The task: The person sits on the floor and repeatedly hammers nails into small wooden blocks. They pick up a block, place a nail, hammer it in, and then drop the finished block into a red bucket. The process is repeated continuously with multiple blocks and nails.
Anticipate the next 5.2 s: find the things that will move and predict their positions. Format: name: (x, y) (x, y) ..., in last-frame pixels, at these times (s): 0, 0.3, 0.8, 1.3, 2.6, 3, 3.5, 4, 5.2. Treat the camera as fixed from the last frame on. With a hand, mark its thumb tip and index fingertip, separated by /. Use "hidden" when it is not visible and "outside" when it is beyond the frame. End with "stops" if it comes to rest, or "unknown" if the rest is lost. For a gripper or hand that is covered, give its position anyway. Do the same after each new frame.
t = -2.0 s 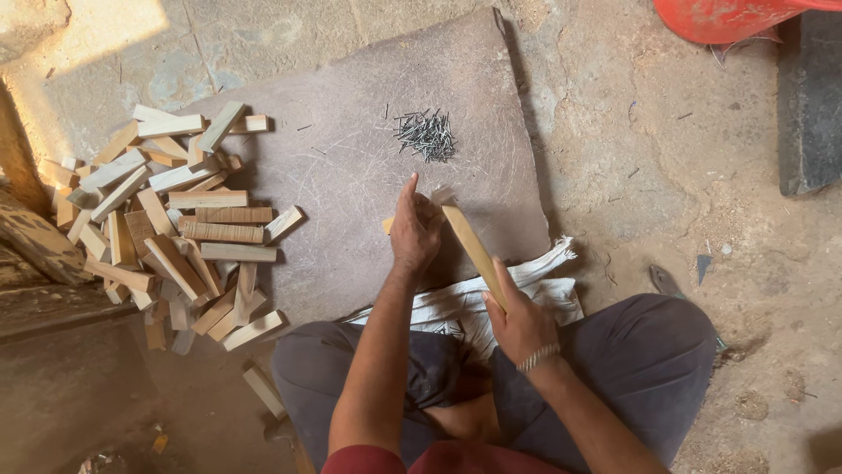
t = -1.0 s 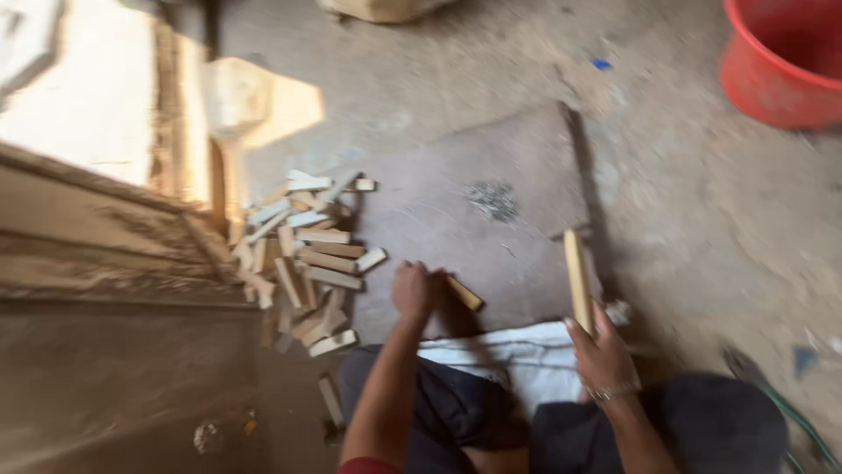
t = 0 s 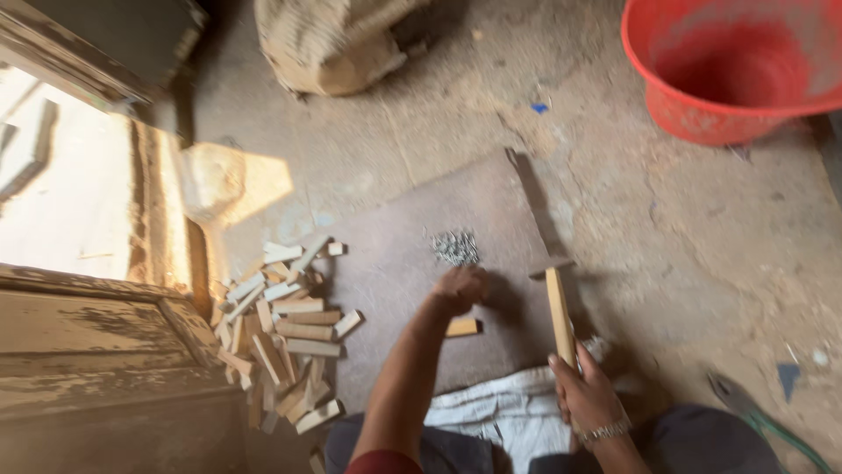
wooden-handled hammer: (559, 316) (561, 324) (513, 373) (539, 355) (491, 350) (489, 347) (533, 371) (528, 369) (537, 371)
yellowish wooden block: (455, 328) (455, 328) (455, 328) (443, 335) (439, 335) (440, 334) (453, 332) (570, 208) hidden
orange-brown wooden block with a pale face: (347, 323) (347, 323) (347, 323) (347, 323) (347, 323) (347, 323) hidden hidden (363, 306)
left hand: (477, 292)/(486, 284) (483, 305)/(483, 300) (432, 344)/(433, 340) (464, 313)/(463, 304) (472, 317)/(445, 288) (468, 322)/(445, 289) (451, 338)/(445, 323) (557, 214)/(565, 235) (365, 312)/(361, 307)
right hand: (551, 356)/(557, 338) (547, 364)/(563, 342) (524, 421)/(536, 380) (538, 407)/(556, 374) (500, 398)/(520, 358) (504, 392)/(518, 358) (529, 412)/(528, 408) (524, 411)/(524, 400) (531, 403)/(527, 398)

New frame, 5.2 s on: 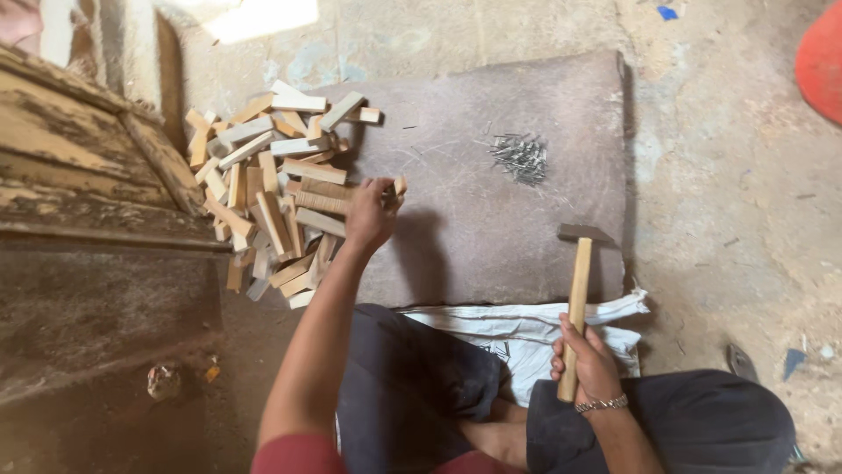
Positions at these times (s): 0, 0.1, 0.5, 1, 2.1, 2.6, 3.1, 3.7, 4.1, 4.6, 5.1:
wooden-handled hammer: (578, 296) (580, 300) (605, 298) (610, 294) (593, 288) (599, 281) (594, 289) (608, 304) (608, 312) (612, 310) (600, 301)
orange-brown wooden block with a pale face: (396, 190) (421, 208) (491, 231) (492, 230) (492, 230) (492, 230) (492, 230) (492, 230) (485, 233) (490, 233) (493, 236)
left hand: (400, 197)/(394, 190) (409, 199)/(415, 189) (492, 233)/(499, 222) (495, 178)/(485, 178) (502, 161)/(497, 163) (501, 158)/(500, 159) (477, 284)/(474, 275) (511, 235)/(509, 231) (516, 222)/(515, 217) (521, 222)/(521, 219) (527, 232)/(522, 211)
right hand: (566, 326)/(556, 319) (568, 327)/(559, 324) (586, 320)/(583, 328) (586, 319)/(582, 316) (566, 326)/(563, 317) (570, 307)/(570, 302) (572, 308)/(573, 319) (587, 327)/(582, 334) (598, 339)/(583, 329) (604, 337)/(586, 326) (583, 344)/(609, 310)

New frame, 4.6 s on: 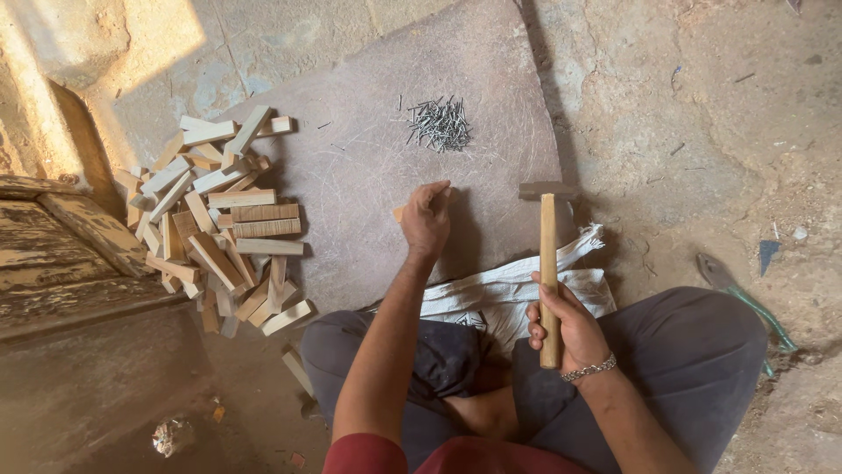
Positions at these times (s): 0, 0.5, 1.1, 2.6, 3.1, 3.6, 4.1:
wooden-handled hammer: (549, 257) (531, 252) (488, 220) (526, 257) (529, 250) (502, 271) (509, 265)
left hand: (446, 189)/(446, 187) (456, 197)/(443, 178) (462, 199)/(422, 165) (399, 210)/(385, 218) (419, 138)/(413, 141) (415, 184)/(412, 179) (437, 197)/(435, 193)
right hand: (544, 287)/(530, 278) (523, 300)/(541, 259) (499, 287)/(506, 244) (523, 309)/(539, 267) (524, 299)/(541, 256) (507, 315)/(515, 270) (510, 317)/(524, 275)

